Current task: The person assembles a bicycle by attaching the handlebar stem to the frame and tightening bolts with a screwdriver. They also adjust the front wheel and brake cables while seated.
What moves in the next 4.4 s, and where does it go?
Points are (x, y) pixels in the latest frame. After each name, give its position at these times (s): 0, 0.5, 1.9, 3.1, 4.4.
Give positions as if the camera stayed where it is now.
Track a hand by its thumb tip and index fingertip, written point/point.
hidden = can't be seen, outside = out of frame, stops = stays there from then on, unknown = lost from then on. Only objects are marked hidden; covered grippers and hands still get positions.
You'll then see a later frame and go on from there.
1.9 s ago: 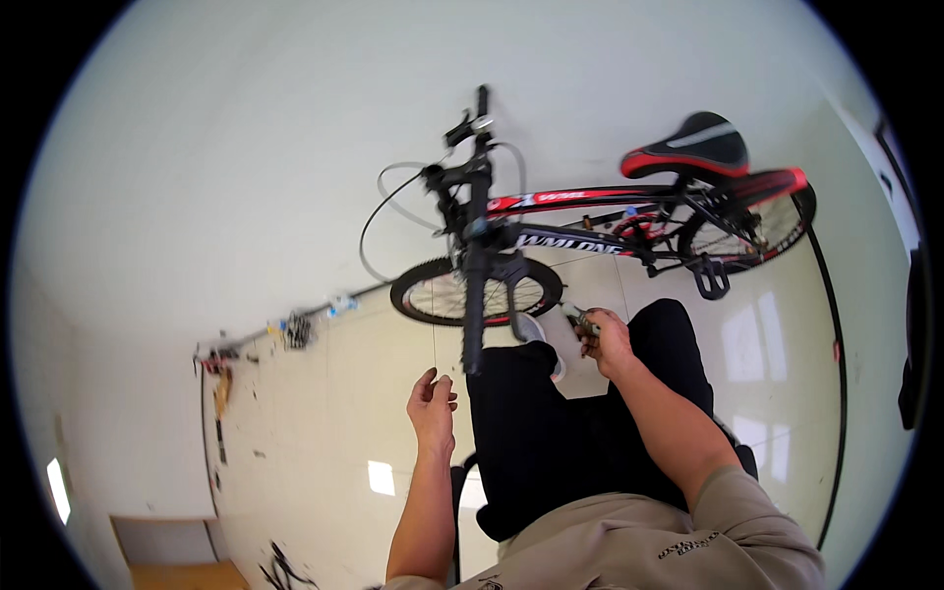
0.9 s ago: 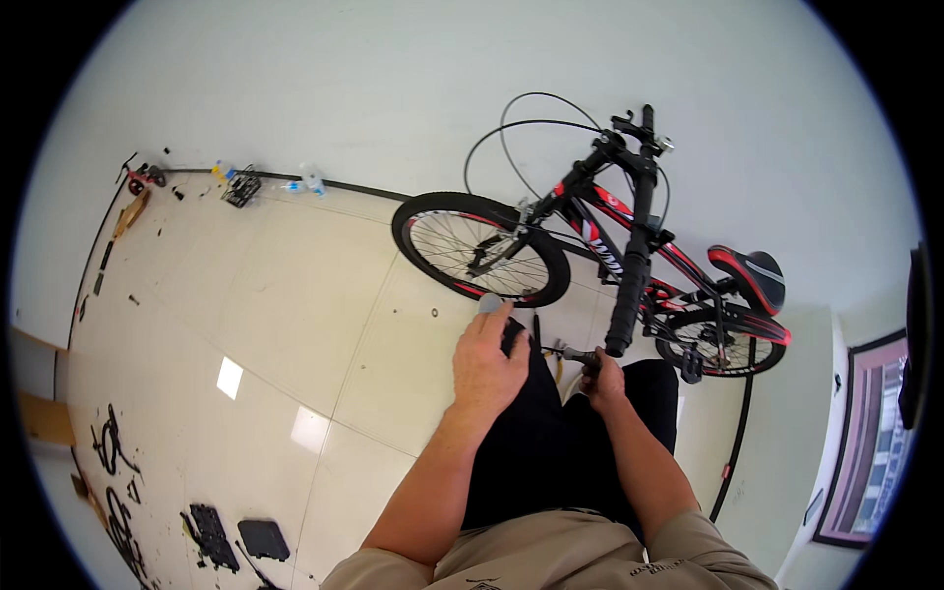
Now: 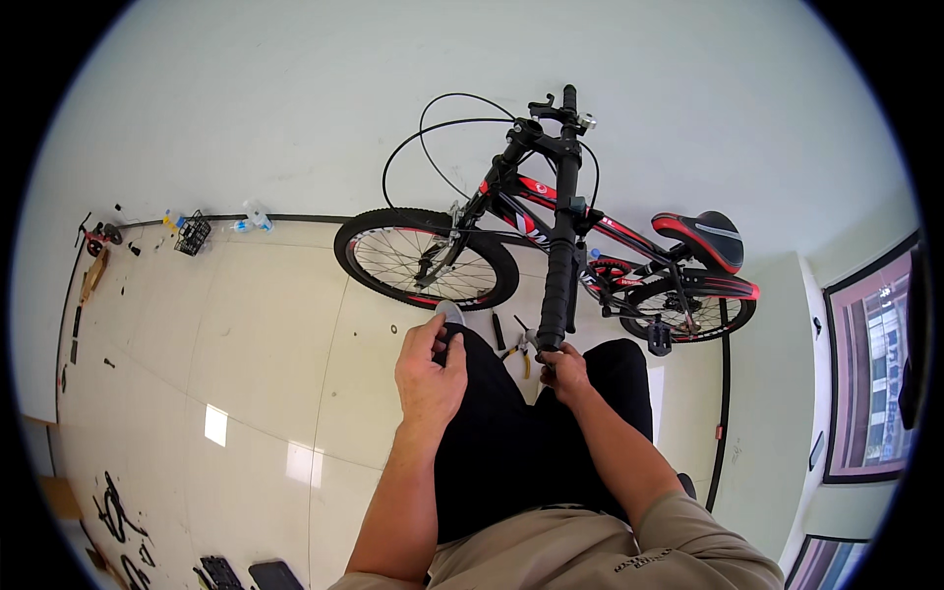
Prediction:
gray-handled screwdriver: (540, 344) (531, 339) (553, 344) (564, 339) (564, 349)
left hand: (457, 339)/(443, 317) (454, 338)/(442, 316) (438, 333)/(420, 310) (511, 206)/(479, 159) (499, 211)/(479, 158)
right hand: (543, 354)/(546, 344) (539, 357)/(544, 345) (553, 334)/(555, 342) (580, 312)/(572, 320) (575, 322)/(570, 325)

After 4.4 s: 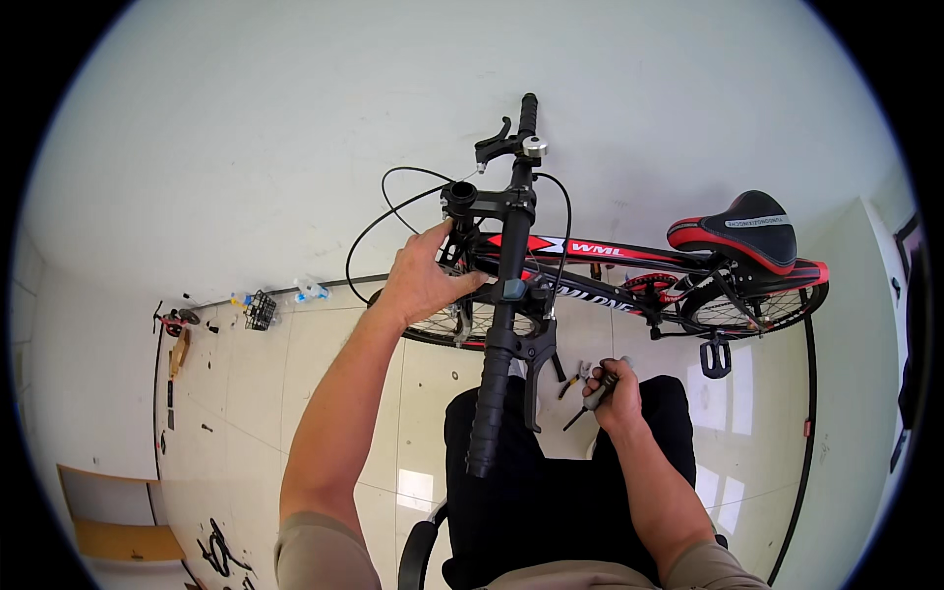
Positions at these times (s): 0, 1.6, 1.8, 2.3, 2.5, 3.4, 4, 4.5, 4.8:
gray-handled screwdriver: (599, 392) (592, 314) (575, 288) (507, 198) (497, 201) (485, 205) stops
black metal basket bracket: (454, 248) (457, 275) (465, 274) (469, 263) (469, 249) (462, 244) (453, 240) stops
left hand: (475, 280)/(446, 223) (485, 285)/(427, 252) (490, 283)/(443, 258) (504, 263)/(435, 233) (496, 253)/(437, 220) (481, 261)/(423, 211) (457, 263)/(428, 199) (453, 255)/(424, 218) (448, 244)/(424, 230)
right hand: (608, 361)/(604, 365) (558, 318)/(563, 286) (549, 291)/(543, 257) (499, 213)/(493, 176) (498, 214)/(487, 177) (505, 208)/(489, 187) stops

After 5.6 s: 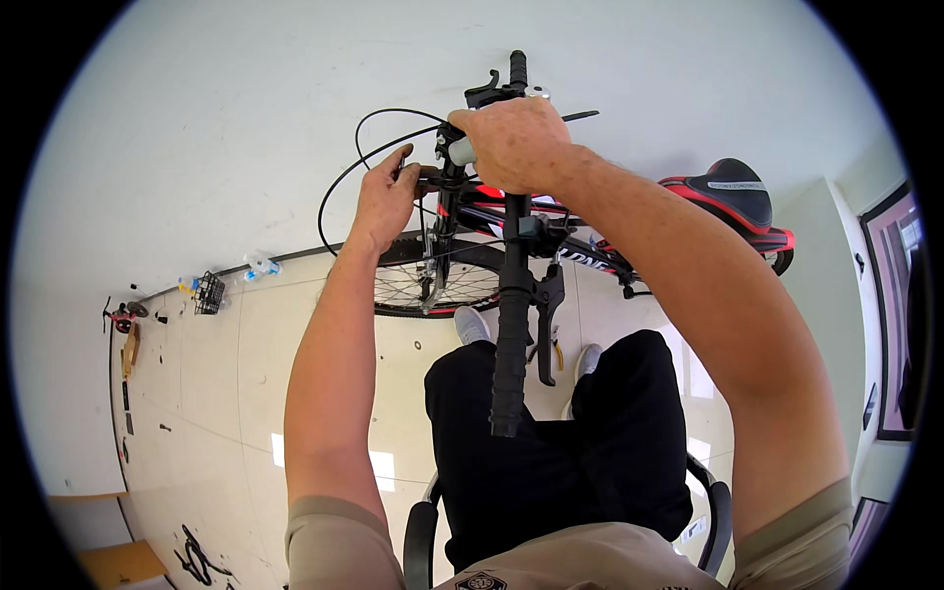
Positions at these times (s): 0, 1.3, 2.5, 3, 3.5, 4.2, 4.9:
left hand: (416, 164)/(412, 149) (417, 179)/(408, 163) (409, 163)/(410, 150) (415, 159)/(418, 145) (411, 162)/(412, 148) (412, 158)/(416, 145) (442, 164)/(425, 153)

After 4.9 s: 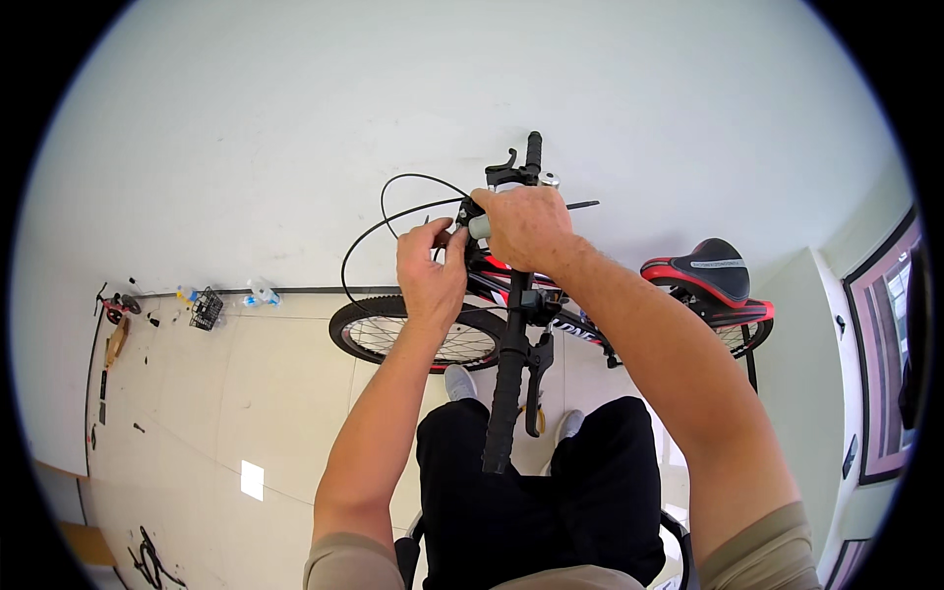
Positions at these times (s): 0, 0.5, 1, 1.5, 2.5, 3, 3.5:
gray-handled screwdriver: (485, 226) (481, 227) (501, 221) (581, 261) (446, 298) stops
left hand: (459, 235)/(445, 222) (460, 221)/(458, 216) (489, 346)/(489, 337) (483, 360)/(488, 344) (428, 326)/(436, 290) (435, 319)/(433, 285) (437, 321)/(432, 287)
right hand: (504, 231)/(490, 208) (503, 230)/(489, 210) (502, 228)/(492, 187) (531, 269)/(546, 225) (490, 222)/(483, 203) (477, 225)/(468, 205) (478, 226)/(471, 204)

